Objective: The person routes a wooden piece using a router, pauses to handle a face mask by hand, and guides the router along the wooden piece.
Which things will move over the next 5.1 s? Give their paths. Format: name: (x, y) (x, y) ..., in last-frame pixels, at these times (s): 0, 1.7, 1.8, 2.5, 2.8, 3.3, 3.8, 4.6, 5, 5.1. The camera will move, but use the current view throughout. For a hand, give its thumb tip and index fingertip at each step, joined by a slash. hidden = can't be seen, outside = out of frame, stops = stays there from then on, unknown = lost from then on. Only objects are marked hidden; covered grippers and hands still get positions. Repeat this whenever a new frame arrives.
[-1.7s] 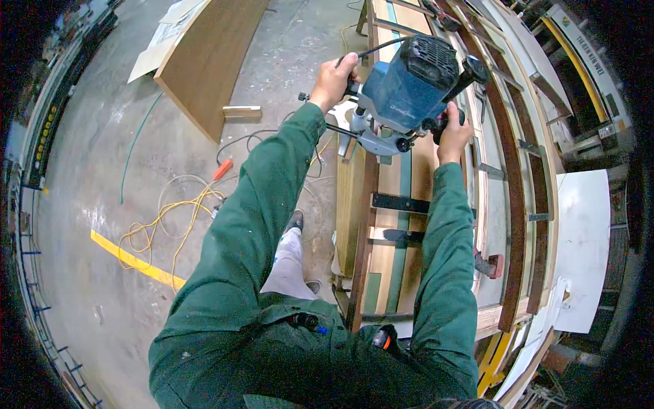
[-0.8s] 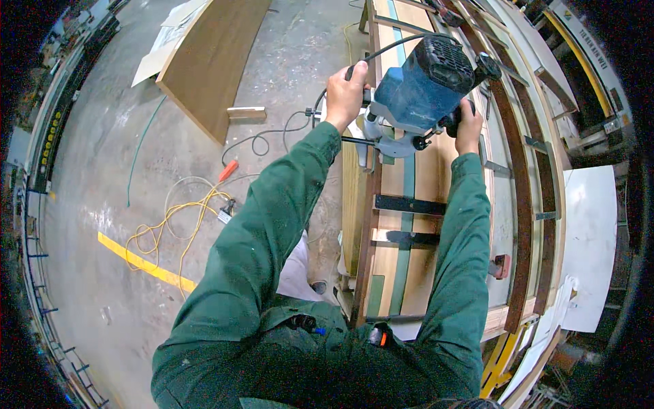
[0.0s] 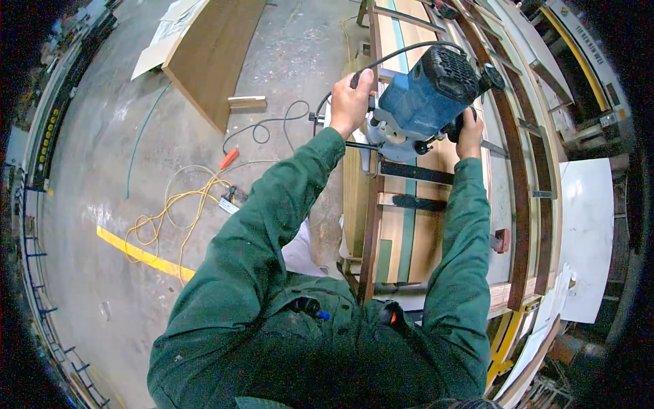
blue plunge router with black cord: (422, 101) (413, 102) (413, 102) (414, 113) (423, 127) (411, 79) outside outside (397, 1) (397, 1)
left hand: (369, 71)/(368, 91) (359, 65)/(358, 85) (359, 64)/(358, 84) (373, 81)/(369, 87) (382, 94)/(377, 94) (352, 41)/(359, 29) outside outside outside outside
right hand: (466, 105)/(459, 105) (459, 110)/(450, 118) (459, 110)/(450, 118) (465, 130)/(465, 120) (466, 152)/(473, 142) (471, 103)/(471, 101) outside outside outside outside

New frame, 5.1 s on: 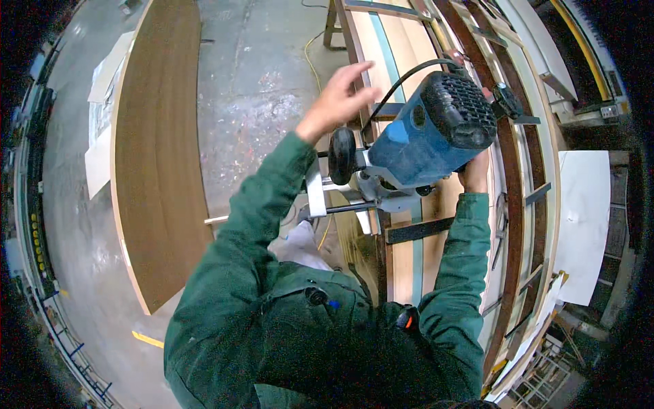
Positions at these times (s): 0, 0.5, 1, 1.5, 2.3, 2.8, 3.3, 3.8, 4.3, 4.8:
blue plunge router with black cord: (420, 139) (417, 126) (419, 125) (409, 126) (419, 153) (419, 153) (420, 153) (418, 153) (416, 142) (415, 133)
left hand: (373, 91)/(374, 70) (374, 113)/(378, 115) (351, 107)/(357, 109) (335, 112)/(336, 122) (359, 140)/(352, 151) (358, 140)/(353, 153) (357, 138)/(352, 150) (354, 141)/(350, 152) (352, 128)/(348, 144) (353, 116)/(349, 131)
right hand: (474, 130)/(459, 122) (474, 123)/(459, 119) (472, 123)/(458, 130) (466, 123)/(455, 135) (470, 143)/(457, 153) (470, 144)/(457, 154) (470, 145)/(456, 153) (469, 146)/(455, 150) (466, 137)/(453, 139) (467, 130)/(456, 128)

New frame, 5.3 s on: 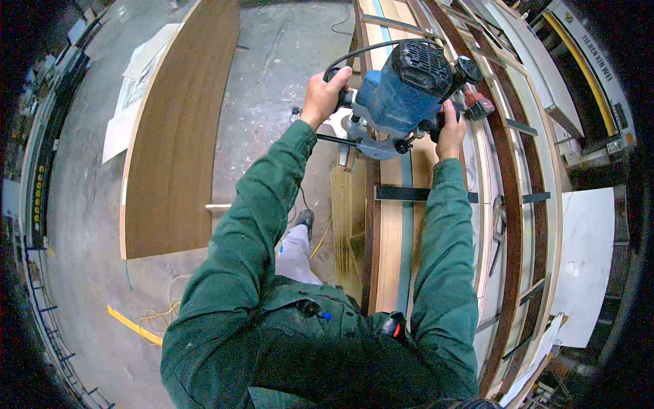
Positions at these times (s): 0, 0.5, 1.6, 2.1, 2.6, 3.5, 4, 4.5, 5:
blue plunge router with black cord: (403, 97) (402, 92) (402, 89) (406, 90) (407, 91) (414, 114) (417, 120) (413, 120) (408, 118)
left hand: (348, 71)/(345, 87) (348, 65)/(346, 80) (348, 69)/(347, 83) (352, 71)/(351, 83) (354, 70)/(354, 84) (359, 95)/(356, 109) (361, 102)/(361, 113) (358, 98)/(358, 110) (354, 90)/(352, 106)
right hand: (450, 100)/(439, 108) (449, 96)/(437, 104) (445, 90)/(437, 87) (448, 89)/(440, 88) (454, 90)/(443, 92) (459, 112)/(449, 120) (462, 119)/(452, 122) (463, 122)/(452, 125) (460, 125)/(450, 122)

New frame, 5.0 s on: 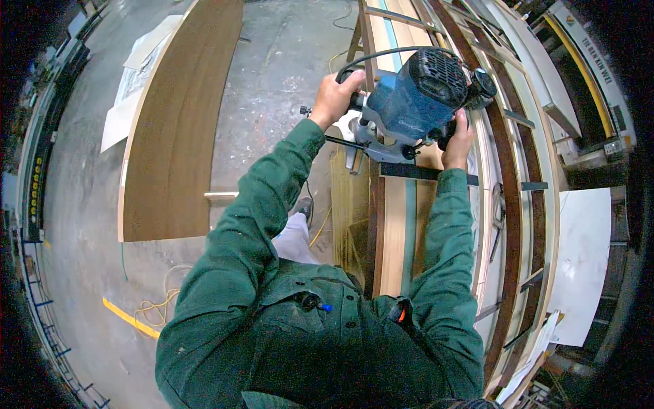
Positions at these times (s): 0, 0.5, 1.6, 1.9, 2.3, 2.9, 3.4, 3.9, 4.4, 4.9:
blue plunge router with black cord: (412, 102) (412, 102) (406, 84) (403, 76) (404, 76) (408, 92) (411, 101) (408, 86) (406, 75) (411, 81)
left hand: (362, 73)/(359, 89) (360, 71)/(359, 87) (357, 55)/(355, 68) (355, 47)/(355, 61) (356, 49)/(355, 62) (358, 64)/(357, 79) (361, 74)/(358, 86) (357, 59)/(354, 75) (358, 51)/(356, 64) (360, 56)/(358, 74)
right hand: (462, 112)/(451, 110) (461, 112)/(447, 119) (456, 93)/(441, 99) (454, 84)/(440, 92) (455, 81)/(441, 91) (459, 97)/(444, 104) (461, 104)/(447, 112) (457, 90)/(442, 99) (454, 78)/(442, 88) (457, 83)/(445, 91)

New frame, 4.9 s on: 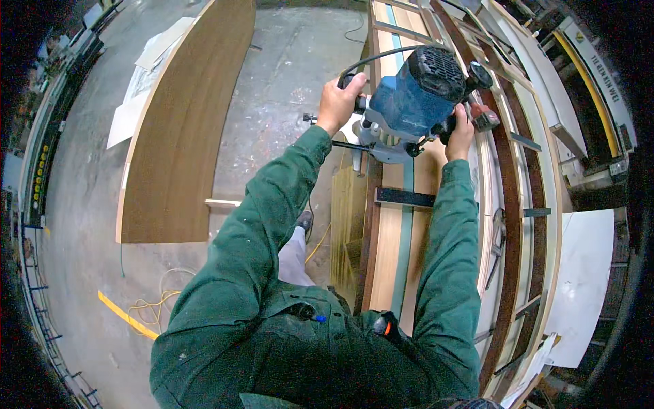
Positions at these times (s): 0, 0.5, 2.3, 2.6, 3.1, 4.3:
blue plunge router with black cord: (415, 101) (419, 113) (417, 97) (420, 106) (424, 117) (420, 101)
left hand: (364, 75)/(361, 92) (366, 88)/(365, 100) (367, 70)/(365, 82) (369, 80)/(365, 93) (372, 91)/(369, 103) (371, 74)/(368, 88)
right hand: (464, 105)/(451, 113) (465, 119)/(455, 122) (466, 99)/(454, 105) (468, 109)/(457, 115) (469, 119)/(458, 124) (468, 103)/(456, 108)

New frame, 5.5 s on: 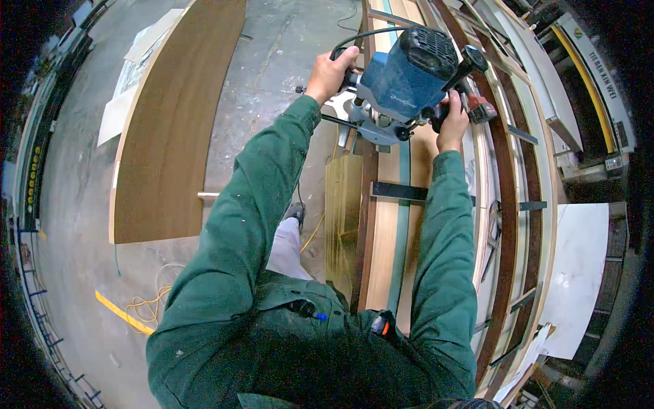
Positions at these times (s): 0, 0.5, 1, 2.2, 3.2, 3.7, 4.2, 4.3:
blue plunge router with black cord: (405, 85) (406, 102) (409, 112) (415, 112) (417, 99) (417, 111) (434, 110) (440, 91)
left hand: (354, 50)/(351, 68) (353, 69)/(348, 87) (356, 81)/(350, 95) (364, 88)/(361, 101) (369, 78)/(362, 86) (370, 88)/(365, 94) (366, 56)/(362, 60) (359, 31)/(354, 37)
right hand: (456, 92)/(441, 100) (459, 112)/(443, 118) (462, 121)/(446, 129) (467, 115)/(454, 116) (459, 119)/(465, 111) (461, 119)/(459, 111) (465, 121)/(462, 116) (467, 113)/(462, 107)

